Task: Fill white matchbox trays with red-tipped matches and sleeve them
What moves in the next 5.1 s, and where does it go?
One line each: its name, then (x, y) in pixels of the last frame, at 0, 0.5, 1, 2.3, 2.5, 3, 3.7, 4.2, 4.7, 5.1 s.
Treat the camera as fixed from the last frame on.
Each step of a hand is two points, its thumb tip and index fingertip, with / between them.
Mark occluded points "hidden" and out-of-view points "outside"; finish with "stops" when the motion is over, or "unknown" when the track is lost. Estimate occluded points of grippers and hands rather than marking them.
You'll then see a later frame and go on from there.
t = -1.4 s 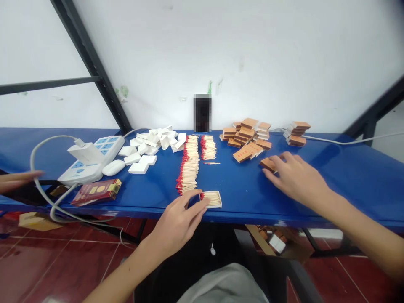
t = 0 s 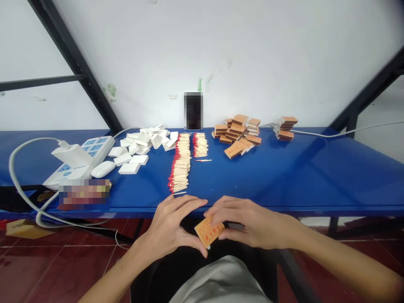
orange matchbox sleeve: (209, 230) (297, 132) (291, 129) (285, 128) stops
white matchbox tray: (129, 168) (129, 168) (129, 168) (128, 167) (130, 170) (130, 166) (194, 205) (196, 208) stops
orange matchbox sleeve: (234, 150) (234, 150) (234, 150) (226, 169) (223, 172) stops
left hand: (210, 260)/(205, 203) (207, 243)/(205, 203) (203, 226)/(204, 204) (142, 172)/(136, 161) (138, 171)/(133, 165) (135, 171)/(141, 161) (195, 211)/(184, 202) (197, 214)/(189, 199) stops
right hand: (223, 239)/(213, 233) (300, 142)/(296, 135) (289, 134)/(287, 129) (220, 181)/(220, 176) (192, 198)/(194, 191) (177, 192)/(180, 193) (209, 186)/(211, 189) (206, 161)/(205, 161) (205, 159)/(207, 160) (201, 155)/(203, 158)

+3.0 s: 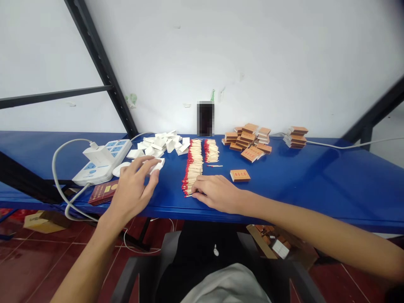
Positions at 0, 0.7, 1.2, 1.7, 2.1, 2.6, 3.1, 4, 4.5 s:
white matchbox tray: (153, 167) (209, 206) (211, 210) stops
left hand: (158, 171)/(161, 163) (209, 213)/(199, 204) (212, 215)/(203, 201) stops
right hand: (193, 194)/(194, 195) (222, 190)/(224, 193) (218, 166)/(217, 167) (218, 165)/(220, 166) (214, 160)/(215, 163) (220, 178)/(221, 181) (213, 159)/(214, 162) (216, 168)/(216, 170) (218, 178)/(219, 180)

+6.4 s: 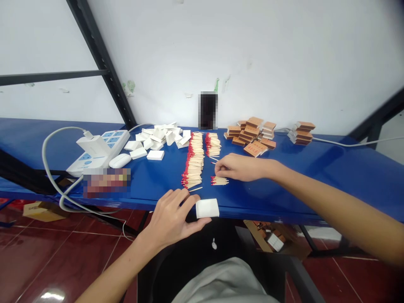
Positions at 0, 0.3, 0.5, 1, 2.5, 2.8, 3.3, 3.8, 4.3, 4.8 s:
white matchbox tray: (207, 208) (203, 209) (201, 215) (203, 211) (215, 201) (214, 199) (209, 202) (200, 207) (196, 208) (195, 206)
bunch of red-tipped matches: (220, 180) (219, 180) (219, 180) (219, 181) (221, 182) (220, 180) (208, 202) (199, 209) (196, 209) (195, 209)
left hand: (208, 216)/(198, 201) (203, 217)/(195, 202) (201, 223)/(193, 206) (204, 218)/(195, 203) (216, 207)/(204, 197) (216, 206)/(204, 195) (213, 208)/(200, 198) (204, 215)/(196, 201) (195, 213)/(193, 202) (193, 215)/(189, 206)
right hand: (219, 173)/(223, 179) (208, 185)/(206, 185) (199, 189)/(198, 188) (217, 183)/(218, 182) (224, 184)/(225, 185) (222, 185)/(222, 186) (212, 201)/(213, 206) (205, 206)/(208, 211) (200, 202)/(199, 205) (196, 188)/(196, 190)

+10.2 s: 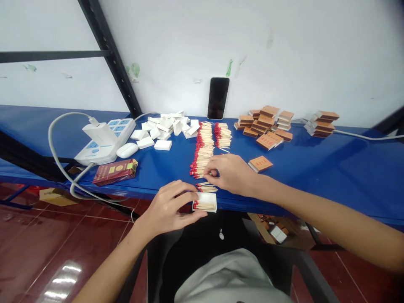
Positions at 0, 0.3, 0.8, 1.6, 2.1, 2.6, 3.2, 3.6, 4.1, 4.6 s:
white matchbox tray: (205, 202) (205, 202) (205, 202) (206, 201) (207, 194) (207, 195) (205, 196) (205, 195) (202, 194) (202, 194)
bunch of red-tipped matches: (204, 205) (204, 205) (205, 205) (205, 205) (206, 197) hidden hidden hidden hidden hidden
bunch of red-tipped matches: (207, 188) (207, 188) (207, 188) (206, 185) (212, 179) (207, 195) (205, 196) (205, 196) stops
left hand: (205, 211)/(199, 202) (205, 211)/(199, 201) (205, 212)/(200, 202) (206, 210)/(199, 200) (205, 201)/(199, 190) (205, 202)/(199, 190) (205, 204)/(200, 191) (205, 204)/(200, 186) stops
right hand: (208, 174)/(209, 179) (207, 175)/(209, 180) (209, 178)/(212, 184) (209, 186)/(211, 187) (213, 182)/(219, 186) (208, 183)/(206, 183) (217, 179)/(216, 180) (210, 193)/(207, 191) (218, 180)/(222, 184) (217, 183)/(219, 184)

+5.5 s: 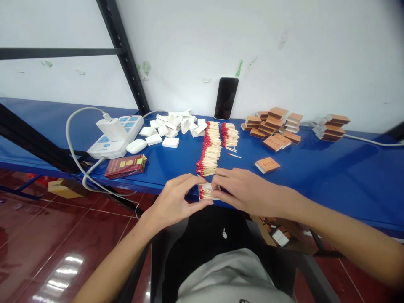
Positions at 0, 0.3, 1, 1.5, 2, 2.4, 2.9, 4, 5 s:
bunch of red-tipped matches: (207, 192) (210, 194) (211, 194) (211, 192) (210, 192) (213, 198) stops
left hand: (211, 200)/(207, 186) (211, 202)/(208, 193) (210, 203)/(204, 185) (210, 200)/(205, 187) (211, 198)/(199, 188) (213, 203)/(208, 189) (214, 205)/(213, 194) (212, 207)/(210, 195) (211, 208)/(210, 195)
right hand: (214, 192)/(220, 194) (212, 182)/(216, 187) (228, 181)/(230, 185) (226, 188)/(211, 182) (216, 188)/(212, 188) (222, 188)/(213, 184) (217, 189)/(218, 190) (216, 179)/(219, 183) (213, 174)/(214, 179)

